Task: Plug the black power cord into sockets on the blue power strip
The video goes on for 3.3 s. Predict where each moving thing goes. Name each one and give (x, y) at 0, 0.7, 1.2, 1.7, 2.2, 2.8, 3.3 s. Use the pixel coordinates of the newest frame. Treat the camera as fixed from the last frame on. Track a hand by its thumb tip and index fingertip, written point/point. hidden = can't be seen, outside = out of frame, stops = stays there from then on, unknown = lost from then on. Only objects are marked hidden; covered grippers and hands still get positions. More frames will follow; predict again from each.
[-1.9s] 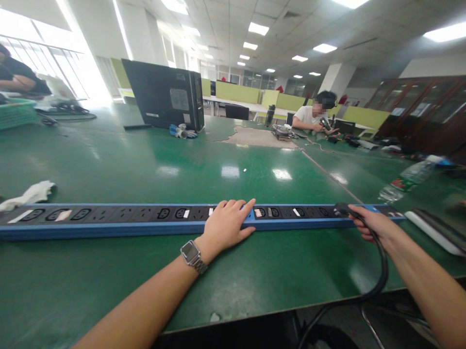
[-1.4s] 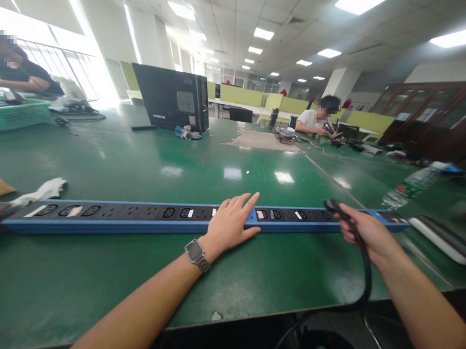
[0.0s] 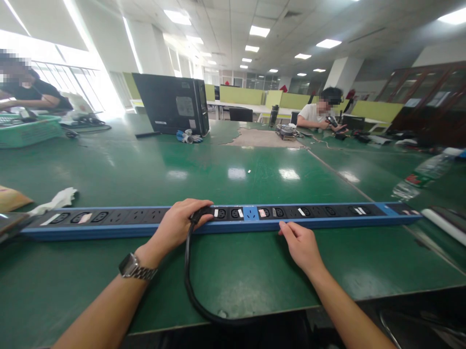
black power cord with plug: (188, 277) (234, 268) (264, 260) (294, 254) (321, 263) (397, 262) hidden
left hand: (177, 216)/(177, 206) (214, 213)/(216, 203) (221, 223)/(217, 200) (219, 228)/(210, 205) stops
right hand: (246, 223)/(245, 237) (245, 222)/(245, 237) (240, 218)/(238, 236) (244, 192)/(240, 210) (259, 204)/(262, 220) (312, 195)/(310, 206) unknown

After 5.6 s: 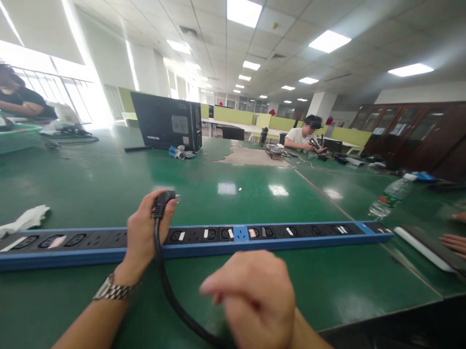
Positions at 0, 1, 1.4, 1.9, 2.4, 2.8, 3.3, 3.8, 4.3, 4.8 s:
black power cord with plug: (164, 281) (150, 283) (165, 266) (165, 269) (165, 261) (166, 261) (165, 263) (162, 275) (146, 285) (182, 285)
left hand: (144, 204)/(135, 194) (153, 235)/(153, 221) (159, 236)/(158, 222) (157, 236)/(156, 222) (157, 236)/(155, 222) (157, 235)/(156, 221) (157, 236)/(155, 222) (156, 237)/(155, 221) (146, 225)/(142, 214) (165, 240)/(164, 227)

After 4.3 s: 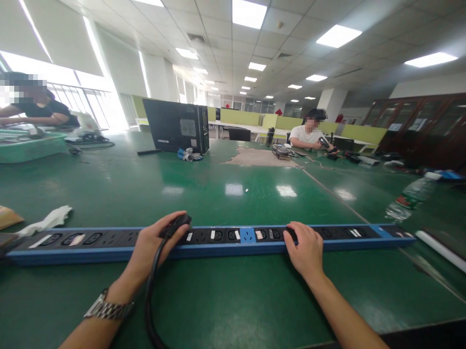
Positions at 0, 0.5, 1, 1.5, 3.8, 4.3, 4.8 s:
black power cord with plug: (150, 286) (186, 287) (205, 278) (256, 283) (313, 283) stops
left hand: (152, 225)/(149, 215) (171, 240)/(170, 227) (184, 214)/(179, 202) (212, 239)/(215, 226) (213, 254)/(208, 226) (212, 249)/(208, 227) (249, 255)/(238, 229)

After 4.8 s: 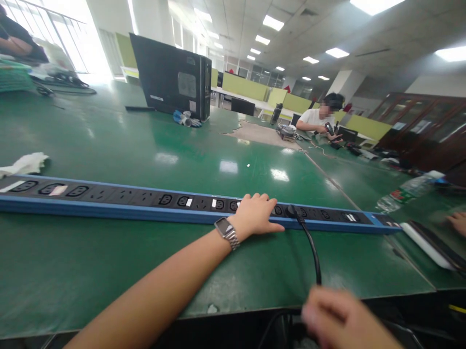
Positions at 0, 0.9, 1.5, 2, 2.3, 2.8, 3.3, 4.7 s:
black power cord with plug: (316, 260) (316, 263) (361, 262) (400, 262) (377, 271) (387, 273) (371, 262) (180, 263)
left hand: (248, 231)/(239, 206) (257, 228)/(245, 208) (258, 228)/(245, 208) (256, 229)/(245, 207) (256, 228)/(245, 207) (255, 228)/(247, 204) (245, 230)/(243, 194) (175, 203)/(175, 192)
right hand: (260, 297)/(264, 327) (252, 210)/(261, 224) unknown

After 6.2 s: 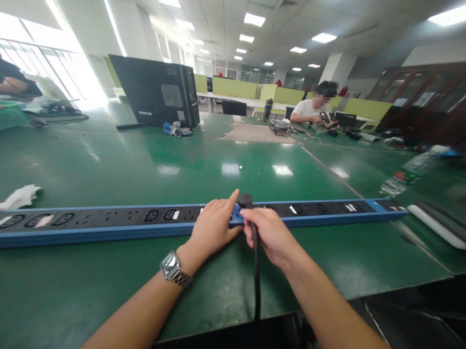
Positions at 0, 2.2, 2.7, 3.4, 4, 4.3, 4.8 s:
black power cord with plug: (257, 262) hidden (203, 266) (158, 278) (180, 274) (172, 277) (248, 261)
left hand: (203, 223)/(205, 197) (207, 226)/(209, 202) (171, 196)/(169, 181) (159, 216)/(160, 204) (152, 218)/(159, 205) (151, 210)/(154, 195) (202, 213)/(207, 200)

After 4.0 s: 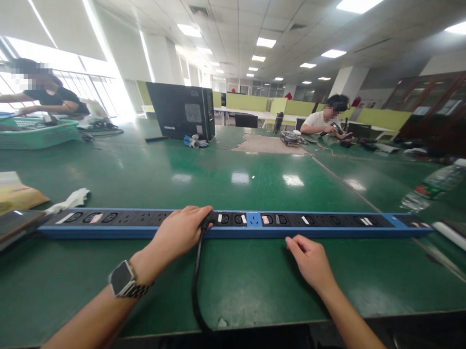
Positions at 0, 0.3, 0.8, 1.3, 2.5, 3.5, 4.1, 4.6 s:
black power cord with plug: (196, 276) (190, 277) (261, 269) (267, 267) (267, 267) (264, 269) (341, 271) (328, 270)
left hand: (173, 222)/(178, 211) (173, 215)/(175, 201) (216, 220)/(221, 208) (215, 218)/(219, 207) (218, 229)/(223, 211) (217, 229)/(220, 212) (220, 234)/(217, 211) (220, 234)/(217, 211)
right hand: (252, 239)/(255, 255) (251, 238)/(256, 255) (251, 236)/(255, 251) (250, 236)/(255, 252) (249, 238)/(255, 255) (217, 214)/(216, 232) (269, 210)/(273, 225) (271, 207)/(273, 222)

